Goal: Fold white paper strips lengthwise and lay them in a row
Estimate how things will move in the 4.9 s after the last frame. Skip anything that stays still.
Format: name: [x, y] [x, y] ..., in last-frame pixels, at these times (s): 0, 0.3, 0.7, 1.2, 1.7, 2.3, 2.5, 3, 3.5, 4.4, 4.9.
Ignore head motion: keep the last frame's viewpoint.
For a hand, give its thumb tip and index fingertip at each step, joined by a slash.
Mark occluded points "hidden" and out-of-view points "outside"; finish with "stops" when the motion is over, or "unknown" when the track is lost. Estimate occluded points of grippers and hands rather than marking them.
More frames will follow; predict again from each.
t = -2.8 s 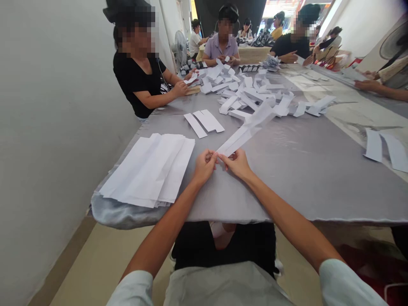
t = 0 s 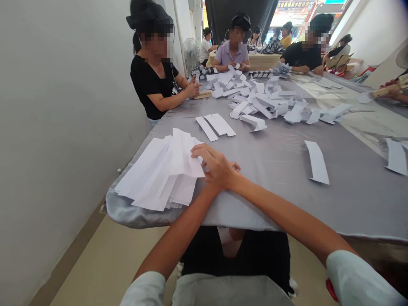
white paper strip: [185, 155] [219, 136] [225, 148] [229, 156] [244, 169] [251, 160] [252, 161] [248, 161] [246, 161] [244, 164] [249, 167]
right hand: [199, 166]/[192, 159] [229, 141]/[229, 139] [241, 155]/[239, 153] [273, 142]/[245, 148] [247, 155]/[239, 159] [255, 149]/[252, 153] [258, 146]/[256, 148] [256, 148]/[252, 152] [252, 148]/[250, 150] [247, 149]/[249, 156] [249, 150]/[250, 159]

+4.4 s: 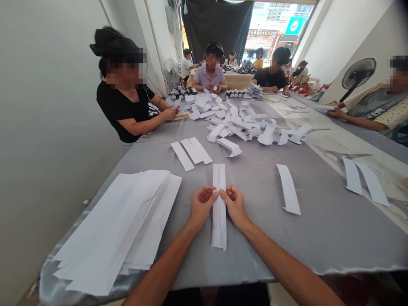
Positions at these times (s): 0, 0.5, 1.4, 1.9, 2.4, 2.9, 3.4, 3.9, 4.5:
white paper strip: [219, 206] [224, 210] [232, 209] [219, 218] [213, 221] [212, 230] [216, 235] [208, 274] [217, 274]
left hand: [219, 192]/[215, 190] [225, 197]/[224, 195] [234, 225]/[227, 228] [219, 231]/[216, 215] [213, 237]/[211, 219] [213, 241]/[213, 224] [217, 249]/[215, 231] [222, 217]/[224, 229] [224, 230]/[229, 240]
right hand: [220, 189]/[224, 194] [223, 190]/[226, 198] [241, 176]/[240, 178] [232, 183]/[226, 177] [229, 188]/[221, 189] [229, 187]/[219, 187] [225, 193]/[229, 200] [212, 211]/[220, 216] [213, 210]/[218, 217]

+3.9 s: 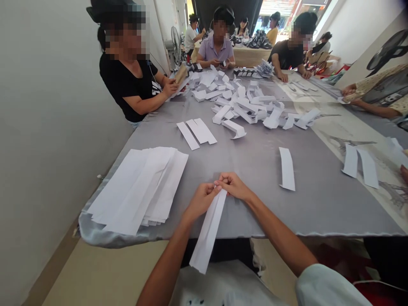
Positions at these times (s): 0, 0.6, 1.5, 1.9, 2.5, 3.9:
white paper strip: [210, 227] [218, 228] [219, 231] [220, 234] [225, 226] [232, 204]
left hand: [224, 187]/[225, 197] [225, 196]/[228, 205] [226, 198]/[227, 197] [228, 201]/[230, 204] [228, 204]/[239, 201] [227, 249]/[248, 232]
right hand: [215, 182]/[222, 187] [216, 181]/[220, 188] [213, 186]/[218, 191] [214, 184]/[220, 190] [220, 178]/[225, 185] [233, 166]/[237, 173]

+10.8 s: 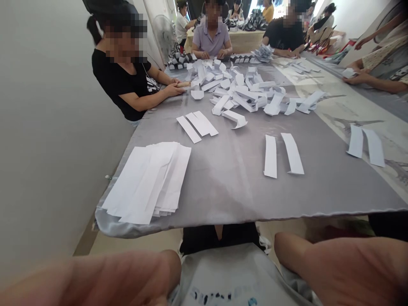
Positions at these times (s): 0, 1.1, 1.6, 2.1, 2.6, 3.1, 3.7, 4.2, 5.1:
small bunch of white paper strips: hidden hidden hidden hidden [179, 175] [178, 173] [176, 176] [203, 162] [153, 179]

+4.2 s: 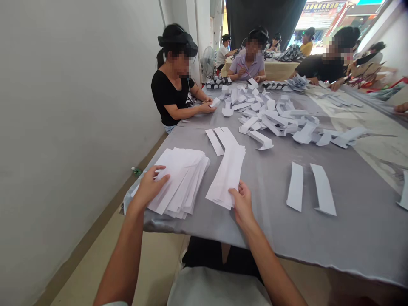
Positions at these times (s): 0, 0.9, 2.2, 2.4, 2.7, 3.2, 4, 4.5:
small bunch of white paper strips: [227, 174] [180, 178] stops
white paper strip: hidden hidden [214, 120] [231, 117] [237, 120] [241, 120] [232, 117] [232, 121]
right hand: [229, 189]/[231, 179] [186, 189]/[191, 174] [233, 140]/[228, 132] [241, 138]/[239, 130] [248, 137]/[250, 123] [242, 134]/[239, 130] [253, 135]/[248, 130] [237, 138]/[238, 134]

